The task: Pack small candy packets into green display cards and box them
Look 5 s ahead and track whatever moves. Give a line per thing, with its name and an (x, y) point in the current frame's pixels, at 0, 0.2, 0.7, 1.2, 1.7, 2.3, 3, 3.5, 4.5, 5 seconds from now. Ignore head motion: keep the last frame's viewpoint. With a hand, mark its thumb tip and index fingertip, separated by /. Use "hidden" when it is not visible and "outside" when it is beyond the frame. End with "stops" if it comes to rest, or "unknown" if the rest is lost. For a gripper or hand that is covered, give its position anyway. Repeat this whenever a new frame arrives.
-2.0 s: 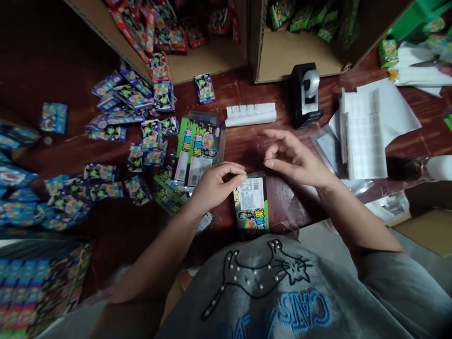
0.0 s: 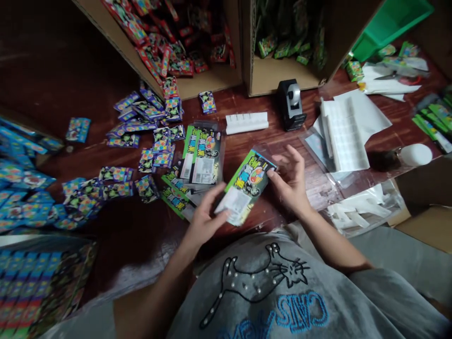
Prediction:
green display card: (246, 186) (250, 205) (251, 207) (253, 209) (255, 210) (254, 213) (141, 241) stops
green display card: (206, 155) (206, 155) (206, 155) (206, 155) (206, 155) (206, 155) (206, 155) (213, 188) (224, 190) (225, 180)
left hand: (230, 205)/(220, 184) (238, 203)/(228, 187) (235, 189)/(232, 185) (245, 186)/(243, 186) (248, 198)/(244, 192) (248, 194)/(246, 193) (155, 191)/(157, 187) (215, 183)/(215, 178) (215, 187)/(207, 180) (79, 132)/(70, 125)
right hand: (267, 176)/(282, 148) (256, 182)/(266, 152) (256, 186)/(263, 156) (254, 184)/(261, 149) (265, 188)/(261, 155) (254, 192)/(252, 186) (212, 195)/(209, 184) (218, 180)/(208, 164) (225, 177)/(232, 178) (222, 149)/(236, 143)

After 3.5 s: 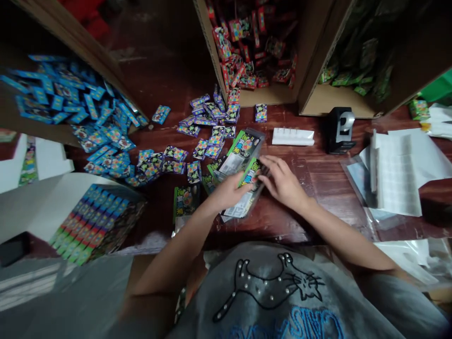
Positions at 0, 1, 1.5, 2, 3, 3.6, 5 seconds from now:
green display card: (247, 188) (256, 192) (261, 184) stops
blue candy packet: (161, 114) (161, 114) (161, 113) (220, 135) (289, 178) stops
purple candy packet: (261, 113) (261, 113) (261, 113) (259, 114) (300, 186) (300, 186) hidden
green candy packet: hidden hidden hidden hidden hidden (365, 79) (345, 198)
left hand: (253, 184)/(253, 180) (252, 188)/(244, 180) (165, 119)/(160, 113) (212, 126)/(209, 118) (277, 145)/(279, 124) (265, 84)/(264, 80) (325, 185)/(322, 186)
right hand: (258, 182)/(254, 166) (262, 181)/(266, 184) (266, 156)/(277, 154) (260, 129)/(254, 98) (343, 118)/(357, 88) (358, 82)/(370, 72) (334, 209)/(347, 206)

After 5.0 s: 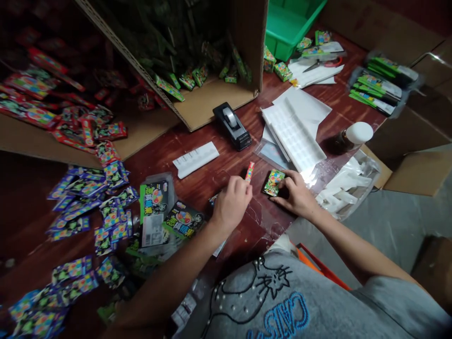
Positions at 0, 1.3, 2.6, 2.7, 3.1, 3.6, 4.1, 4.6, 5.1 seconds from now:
green display card: (186, 224) (208, 252) (212, 238) (212, 237) (216, 236) (217, 235) stops
purple candy packet: hidden (233, 202) (235, 216) (234, 214) hidden hidden hidden hidden hidden
red candy packet: (249, 172) hidden (241, 212) (241, 207) (238, 214) (239, 215) (236, 214) (239, 216) hidden
green candy packet: (274, 183) (252, 180) (254, 201) (254, 203) (250, 205) (248, 208) (247, 209) (250, 209) (239, 209)
left hand: (249, 187)/(248, 189) (217, 266)/(216, 231) (233, 243)/(211, 219) (233, 242)/(211, 218) (237, 240)/(216, 215) (235, 241)/(217, 215) (236, 237)/(214, 214) (236, 238)/(215, 215) (238, 235)/(216, 213)
right hand: (272, 199)/(279, 188) (230, 221)/(210, 203) (252, 230)/(220, 197) (258, 226)/(226, 196) (260, 225)/(228, 197) (255, 222)/(226, 201) (248, 228)/(225, 203) (249, 229)/(224, 201) (253, 215)/(228, 199)

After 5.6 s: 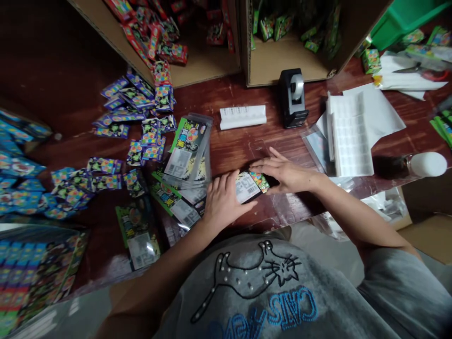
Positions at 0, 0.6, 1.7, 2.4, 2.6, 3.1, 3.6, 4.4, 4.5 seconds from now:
green display card: (236, 190) (234, 197) (236, 201) (238, 203) (234, 200) (229, 203) (227, 204) (225, 196) (225, 196)
green candy packet: (260, 181) (272, 157) (235, 167) (229, 177) hidden hidden hidden hidden hidden
left hand: (252, 201)/(237, 171) (231, 173)/(229, 174) (227, 189)/(218, 176) (229, 189)/(225, 173) (225, 189)/(224, 175) (216, 179)/(216, 174) (219, 176)/(220, 178) (222, 159)/(225, 161) (223, 146)/(227, 146)
right hand: (266, 192)/(249, 170) (275, 162)/(275, 146) (239, 167)/(242, 164) (236, 180)/(236, 175) (243, 186)/(244, 168) (239, 183)/(235, 175) (231, 176)/(235, 178) (241, 107)/(233, 99) (240, 108)/(235, 103)

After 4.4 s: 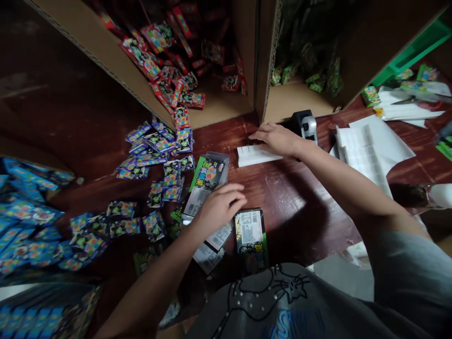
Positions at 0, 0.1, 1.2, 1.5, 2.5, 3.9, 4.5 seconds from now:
white sticker sheet: (258, 154) (260, 153) (271, 142) stops
green display card: (251, 237) (251, 237) (255, 249) (254, 253) (269, 249) (267, 258) (269, 261)
left hand: (246, 197)/(247, 198) (246, 184)/(249, 182) (246, 227)/(250, 226) (245, 231)/(245, 228) (263, 245)/(250, 222) (251, 232)/(247, 226) (259, 230)/(256, 228)
right hand: (259, 144)/(251, 136) (258, 144)/(252, 139) (254, 223)/(239, 192) (255, 227)/(240, 199) (283, 240)/(288, 188) (278, 232)/(284, 203) (273, 231)/(281, 188)

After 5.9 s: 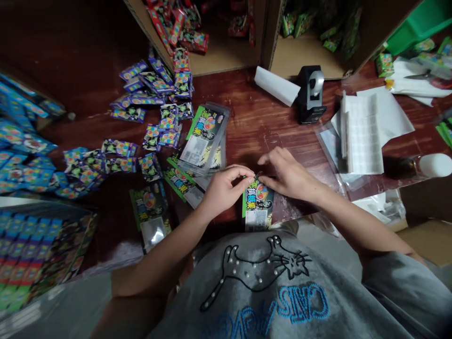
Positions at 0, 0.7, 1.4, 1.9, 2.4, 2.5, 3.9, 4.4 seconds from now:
green display card: (258, 202) (141, 211) (138, 221) stops
green display card: (203, 136) (203, 136) (212, 147) (222, 180) (228, 182) (228, 182) (234, 183) (234, 183)
left hand: (252, 179)/(254, 178) (168, 214)/(129, 202) (215, 144)/(199, 132) (225, 168)/(221, 162) (229, 185)/(228, 182) (229, 183)/(228, 180) (18, 89)/outside (254, 142)/(261, 143)
right hand: (261, 177)/(259, 170) (165, 183)/(159, 147) (228, 182)/(222, 180) (226, 160)/(228, 148) (240, 168)/(241, 154) (238, 170)/(241, 160) (139, 100)/(139, 102) (290, 162)/(281, 148)

